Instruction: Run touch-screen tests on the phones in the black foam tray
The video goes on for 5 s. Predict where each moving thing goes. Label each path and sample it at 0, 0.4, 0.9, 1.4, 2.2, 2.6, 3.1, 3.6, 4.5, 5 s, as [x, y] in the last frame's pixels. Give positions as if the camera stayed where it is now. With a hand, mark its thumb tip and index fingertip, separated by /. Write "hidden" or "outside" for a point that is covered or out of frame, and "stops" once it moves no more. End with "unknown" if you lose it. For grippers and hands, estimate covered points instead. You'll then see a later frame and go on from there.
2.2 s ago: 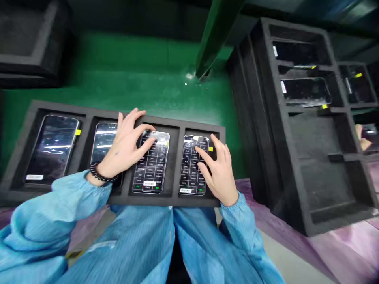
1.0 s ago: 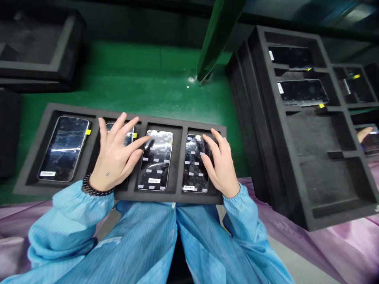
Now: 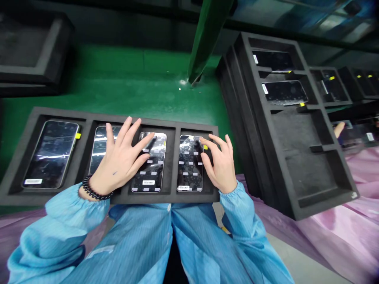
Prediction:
left hand: [146, 153]/[155, 133] [117, 173]/[127, 143] [114, 177]/[124, 150] [117, 176]/[126, 152] [124, 177]/[127, 154] [122, 176]/[126, 153] [123, 175]/[128, 154] [126, 175]/[135, 156] stops
right hand: [203, 153]/[199, 143] [195, 159]/[187, 150] [207, 176]/[197, 172] [190, 184]/[182, 180] [207, 210]/[197, 202] [194, 212]/[183, 192] [197, 172]/[193, 156] [205, 170]/[198, 160] [203, 155]/[197, 143] [208, 175]/[199, 164]

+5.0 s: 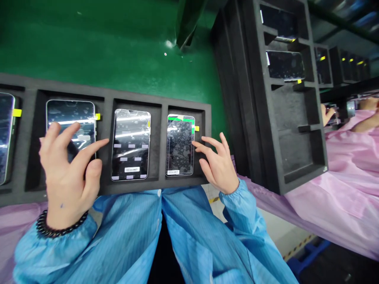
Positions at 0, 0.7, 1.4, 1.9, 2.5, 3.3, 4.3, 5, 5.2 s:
right hand: [200, 157]/[190, 145] [202, 188]/[192, 184] [180, 191]/[172, 186] [177, 158]/[168, 153] [175, 126]/[166, 120] [204, 148]/[193, 141] [206, 186]/[199, 183] [192, 172]/[179, 160] [178, 184]/[168, 173]

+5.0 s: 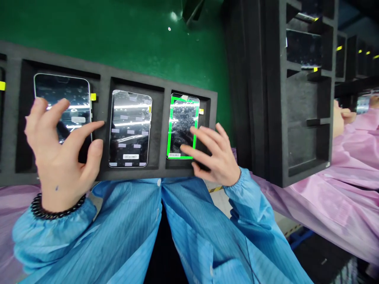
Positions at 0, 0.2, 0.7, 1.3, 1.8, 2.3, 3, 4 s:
right hand: [195, 161]/[182, 148] [179, 173]/[170, 161] [199, 169]/[193, 161] [178, 172]/[171, 161] [169, 154]/[164, 124] [180, 175]/[169, 169] [190, 121]/[181, 103] [191, 139]/[180, 127]

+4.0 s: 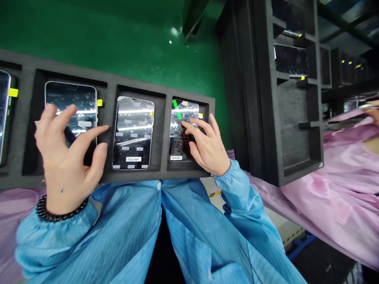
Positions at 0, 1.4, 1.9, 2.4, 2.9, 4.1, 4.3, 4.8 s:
right hand: [191, 141]/[180, 130] [202, 122]/[197, 110] [196, 143]/[188, 139] [185, 171]/[174, 168] [189, 123]/[177, 109] [194, 156]/[183, 149] [196, 163]/[186, 156] [208, 179]/[199, 176]

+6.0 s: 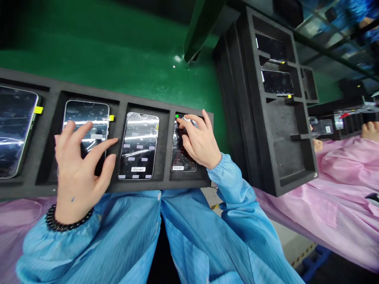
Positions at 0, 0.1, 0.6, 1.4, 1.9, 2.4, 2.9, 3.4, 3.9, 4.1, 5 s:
left hand: [115, 157]/[118, 140] [115, 157]/[119, 139] [116, 158]/[119, 140] [114, 159]/[119, 139] [115, 160]/[117, 139] [117, 157]/[119, 140] [116, 158]/[118, 140] [114, 158]/[116, 135] [107, 156]/[103, 128] [109, 156]/[111, 131] [92, 160]/[99, 138]
right hand: [185, 133]/[175, 123] [186, 139]/[176, 127] [191, 159]/[182, 151] [199, 182]/[190, 175] [203, 190]/[193, 184] [204, 141]/[198, 130] [204, 140]/[197, 130] [195, 151]/[185, 142] [156, 131]/[139, 123] [164, 133]/[148, 125] [155, 159]/[138, 158]

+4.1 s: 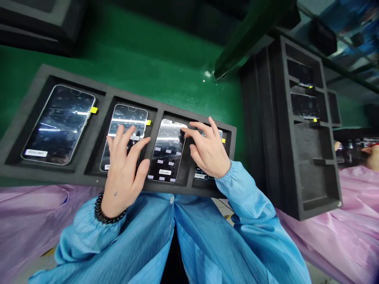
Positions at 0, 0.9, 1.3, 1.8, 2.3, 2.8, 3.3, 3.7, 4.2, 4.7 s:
left hand: [147, 159]/[151, 138] [135, 162]/[143, 143] [137, 162]/[143, 145] [137, 162]/[144, 145] [137, 162]/[142, 146] [139, 160]/[145, 146] stops
right hand: [194, 143]/[180, 134] [183, 167]/[168, 163] [190, 180]/[176, 178] [166, 190]/[152, 189] [191, 193]/[176, 193] [195, 147]/[185, 134] [172, 137]/[161, 128] [185, 140]/[172, 132] [194, 147]/[184, 139] [194, 156]/[178, 147]

